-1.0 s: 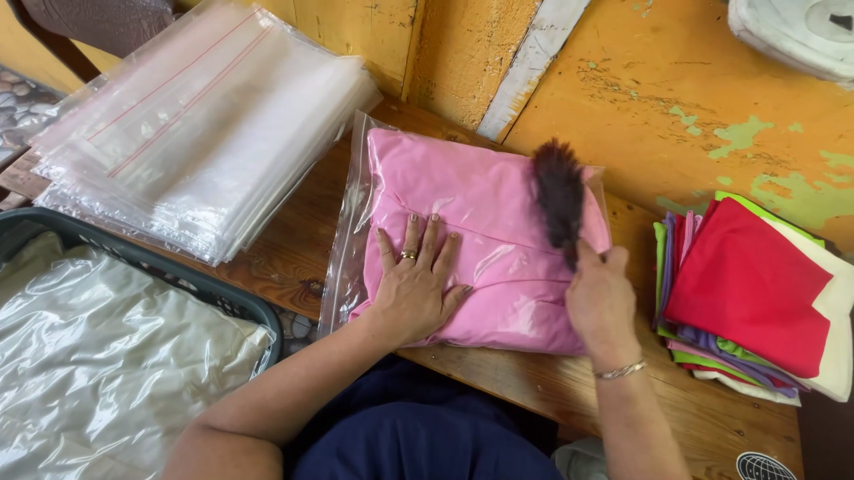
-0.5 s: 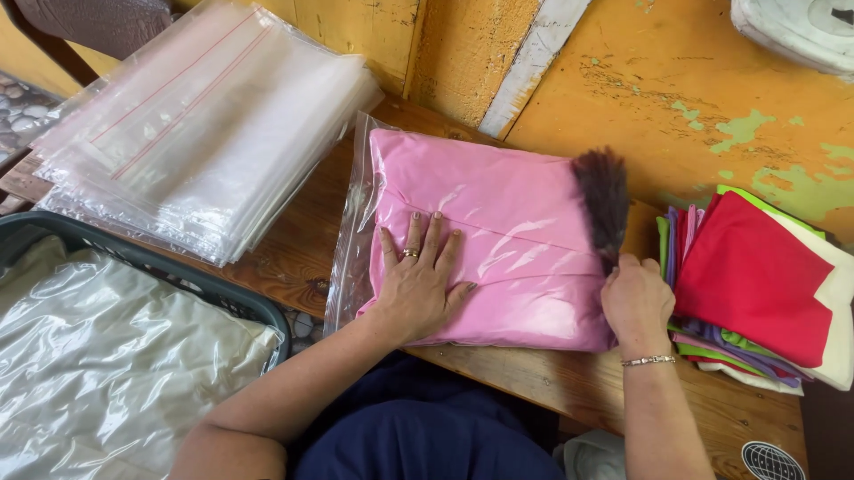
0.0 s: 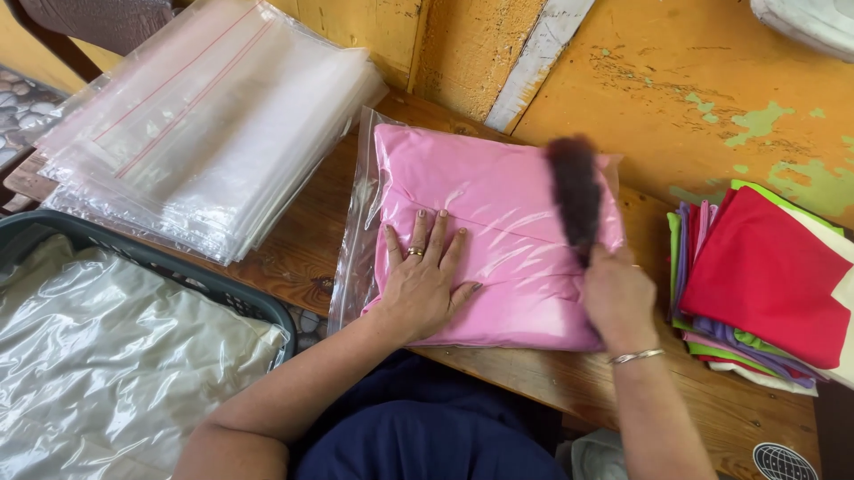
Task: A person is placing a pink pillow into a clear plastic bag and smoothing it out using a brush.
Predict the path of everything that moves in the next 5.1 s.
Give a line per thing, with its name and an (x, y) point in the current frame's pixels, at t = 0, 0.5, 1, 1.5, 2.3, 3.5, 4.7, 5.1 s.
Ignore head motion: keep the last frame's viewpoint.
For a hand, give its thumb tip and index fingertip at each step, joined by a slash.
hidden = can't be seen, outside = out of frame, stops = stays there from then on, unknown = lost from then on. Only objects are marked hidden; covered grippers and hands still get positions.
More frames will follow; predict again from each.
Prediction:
pink pillow in clear plastic bag: (486, 237) (486, 237) (486, 237) (486, 237) (486, 237) (575, 180) (518, 247) (518, 247)
dark feather duster brush: (582, 224) (443, 261) (526, 217) (589, 210) (591, 210) (639, 284) (495, 264) (639, 244)
left hand: (479, 285)/(463, 231) (467, 287)/(457, 288) (482, 286)/(467, 232) (480, 283)/(466, 230) (490, 297)/(489, 236) (614, 180)/(642, 165) (517, 304)/(503, 264) (514, 305)/(507, 244)
right hand: (597, 272)/(597, 259) (489, 310)/(479, 277) (539, 270)/(541, 250) (591, 245)/(597, 241) (591, 247)/(599, 235) (687, 333)/(678, 299) (547, 309)/(532, 279) (639, 276)/(649, 266)

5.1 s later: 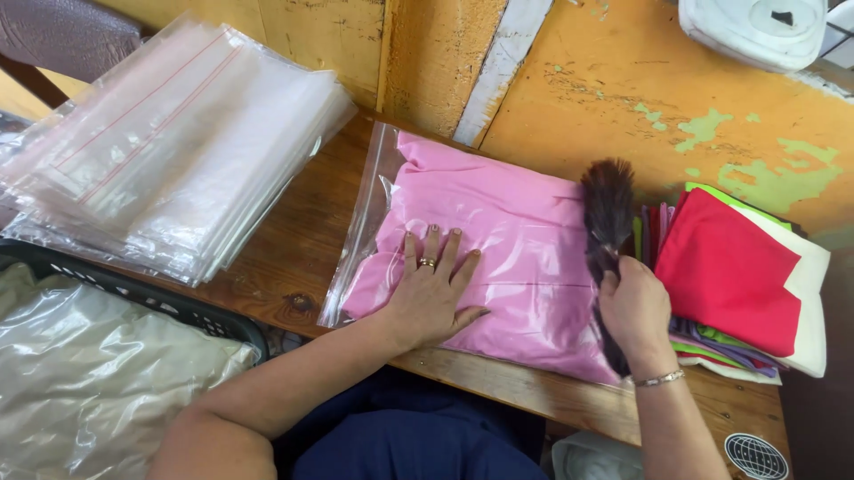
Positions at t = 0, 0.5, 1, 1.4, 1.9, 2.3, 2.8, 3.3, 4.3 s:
pink pillow in clear plastic bag: (486, 253) (486, 253) (486, 253) (486, 253) (486, 253) (486, 253) (481, 259) (474, 292) (472, 284)
dark feather duster brush: (606, 245) (597, 237) (491, 214) (384, 228) (550, 256) (606, 268) (614, 256) (575, 264) (609, 315)
left hand: (486, 310)/(476, 251) (482, 311)/(461, 230) (466, 309)/(443, 223) (460, 305)/(439, 218) (482, 290)/(458, 227) (482, 294)/(458, 234) (466, 299)/(448, 258) (488, 307)/(459, 253) (487, 258)/(482, 211)
right hand: (608, 277)/(617, 266) (597, 264)/(602, 259) (508, 248)/(508, 238) (445, 310)/(432, 283) (550, 311)/(555, 288) (607, 314)/(613, 290) (610, 289)/(626, 301) (584, 299)/(600, 306) (626, 371)/(625, 376)

